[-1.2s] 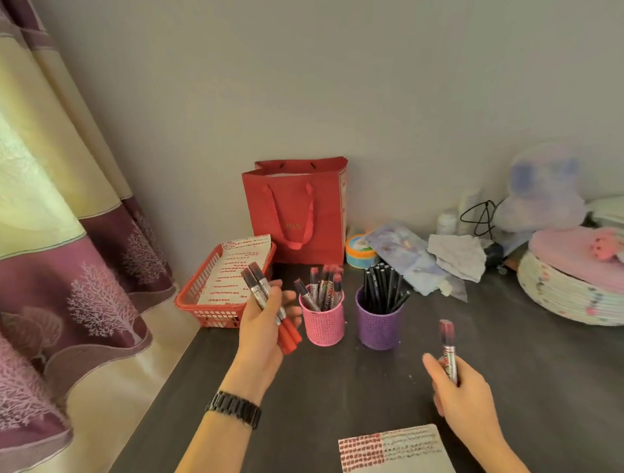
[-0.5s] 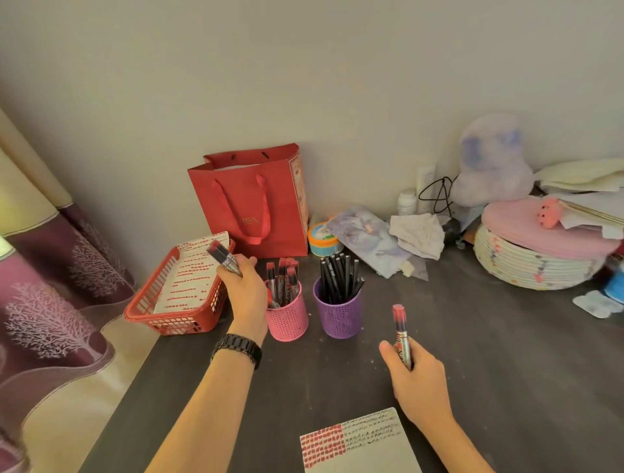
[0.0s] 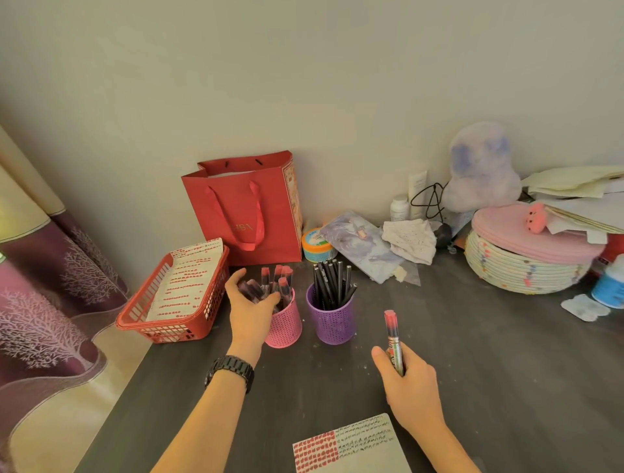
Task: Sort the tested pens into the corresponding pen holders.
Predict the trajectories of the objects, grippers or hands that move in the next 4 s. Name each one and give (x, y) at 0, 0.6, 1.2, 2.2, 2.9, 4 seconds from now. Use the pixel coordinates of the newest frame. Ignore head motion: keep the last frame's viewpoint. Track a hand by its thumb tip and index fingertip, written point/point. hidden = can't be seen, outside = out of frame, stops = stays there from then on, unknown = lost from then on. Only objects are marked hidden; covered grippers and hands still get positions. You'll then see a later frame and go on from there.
bunch of red marker pens: (396, 355) (398, 353) (399, 354) (290, 268) hidden hidden
left hand: (277, 293)/(250, 269) (269, 274)/(254, 259) (297, 317)/(261, 269) (264, 362)/(244, 334) stops
right hand: (374, 349)/(386, 374) (378, 345)/(388, 374) (380, 346)/(389, 378) (264, 253)/(282, 286) (247, 285)/(246, 274) (243, 272)/(253, 277)

